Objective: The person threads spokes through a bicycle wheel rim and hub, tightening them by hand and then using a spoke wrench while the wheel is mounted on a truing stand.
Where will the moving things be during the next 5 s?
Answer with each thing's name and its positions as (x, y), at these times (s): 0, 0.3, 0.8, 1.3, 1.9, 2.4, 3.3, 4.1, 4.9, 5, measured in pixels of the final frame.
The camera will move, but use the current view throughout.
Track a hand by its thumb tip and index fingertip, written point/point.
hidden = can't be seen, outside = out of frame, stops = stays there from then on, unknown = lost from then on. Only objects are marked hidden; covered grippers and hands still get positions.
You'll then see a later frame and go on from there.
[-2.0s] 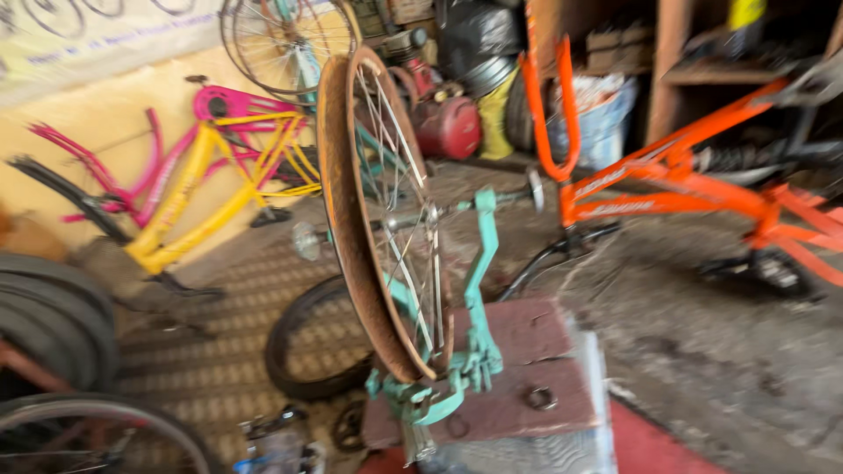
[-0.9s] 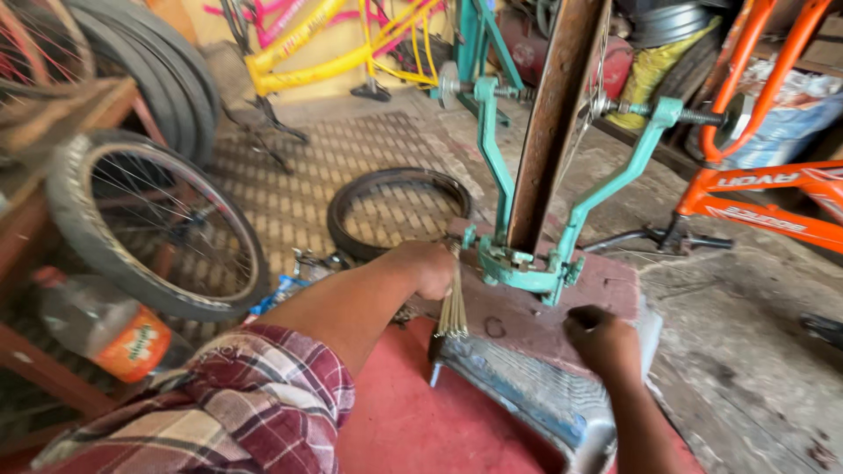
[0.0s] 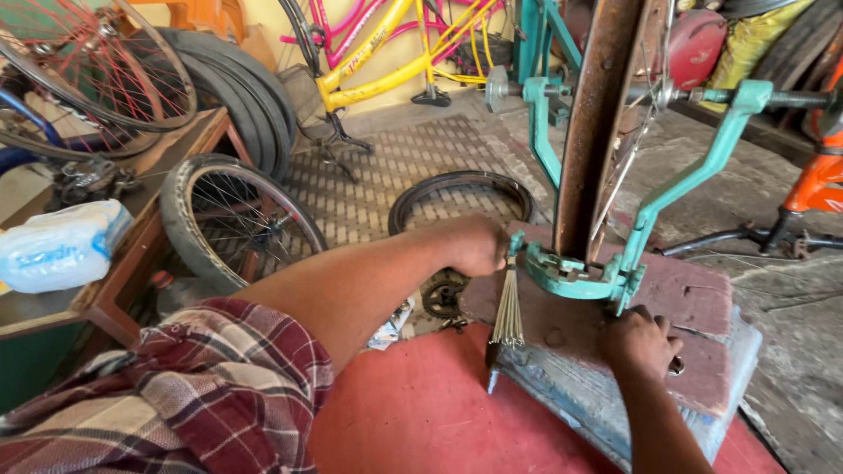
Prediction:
rusty spoked bicycle wheel: (613, 99) (613, 99) (624, 77) (604, 104) (621, 92) (605, 100) (583, 103) (596, 102) (590, 96) (587, 95)
round metal spoke wrench: (673, 365) (677, 345) (685, 299) (698, 226) (637, 223) (607, 197) (646, 212) hidden hidden hidden
left hand: (499, 265)/(493, 260) (536, 193)/(518, 216) (553, 129)/(582, 193) (589, 90)/(550, 111) (520, 193)/(520, 199) (507, 219)/(492, 255) (546, 217)/(528, 223) (552, 249)/(540, 241) (528, 212)/(517, 237) (486, 198)/(501, 224)
right hand: (604, 317)/(618, 312) (630, 349)/(643, 339) (681, 325)/(677, 326) (729, 196)/(704, 192) (678, 211)/(672, 205) (700, 174)/(683, 160) (703, 201)/(705, 183) (607, 219)/(609, 209) (482, 336)/(475, 364) (472, 343)/(463, 372)

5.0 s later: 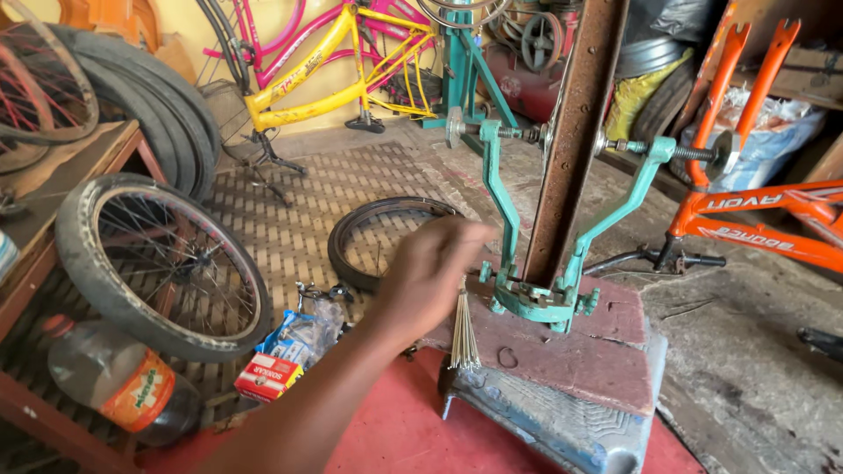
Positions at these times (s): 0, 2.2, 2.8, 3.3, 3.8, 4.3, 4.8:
rusty spoked bicycle wheel: (573, 138) (573, 138) (617, 144) (626, 137) (620, 136) stops
round metal spoke wrench: hidden (649, 186) (594, 254) (555, 255) (552, 260) (557, 263) (554, 252)
right hand: (478, 372)/(469, 402) (669, 173)/(661, 157) (603, 260)/(599, 239) (571, 257)/(555, 244) (562, 254)/(550, 257) (563, 253)/(545, 257) (565, 253)/(557, 242)

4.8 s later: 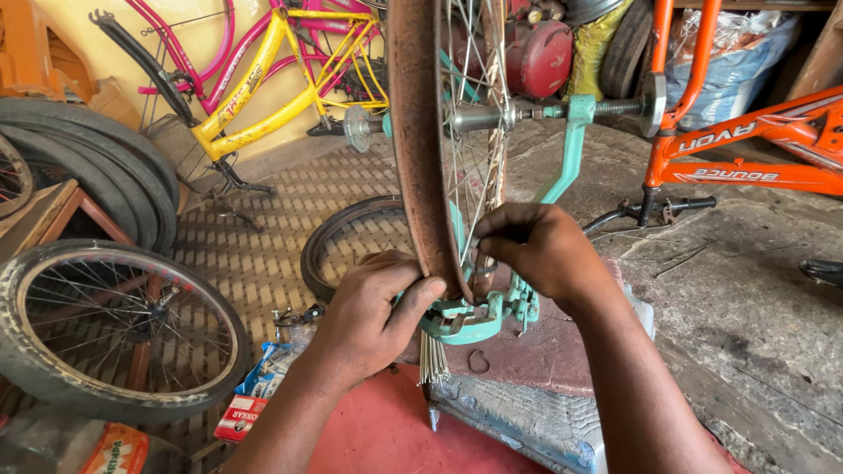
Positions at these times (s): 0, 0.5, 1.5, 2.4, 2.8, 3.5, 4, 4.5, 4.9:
rusty spoked bicycle wheel: (448, 124) (452, 127) (457, 122) (453, 122) (446, 112) (448, 120) (448, 117) (448, 114) (463, 111)
round metal spoke wrench: (474, 250) (471, 257) (475, 267) (479, 256) (478, 237) (471, 260) (471, 267) stops
left hand: (439, 282)/(412, 299) (441, 283)/(415, 296) (442, 282)/(427, 290) (433, 285)/(422, 293) (445, 264)/(453, 247) (457, 256)/(458, 250) (463, 256)/(454, 253) (412, 200)/(435, 203) (436, 204)/(445, 203)
right hand: (485, 250)/(477, 238) (483, 263)/(469, 245) (486, 261)/(473, 252) (484, 255)/(476, 237) (489, 239)/(480, 223) (479, 243)/(474, 238) (476, 249)/(470, 249) (473, 257)/(471, 255) (474, 250)/(463, 247)

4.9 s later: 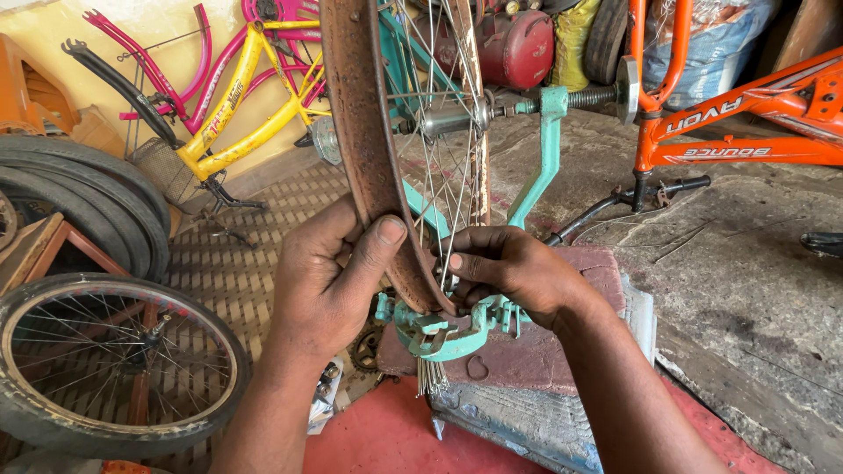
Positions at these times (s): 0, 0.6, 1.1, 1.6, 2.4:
right hand: (451, 263)/(443, 258) (464, 265)/(458, 249) (461, 278)/(450, 266) (461, 275)/(454, 264) (448, 270)/(439, 267)

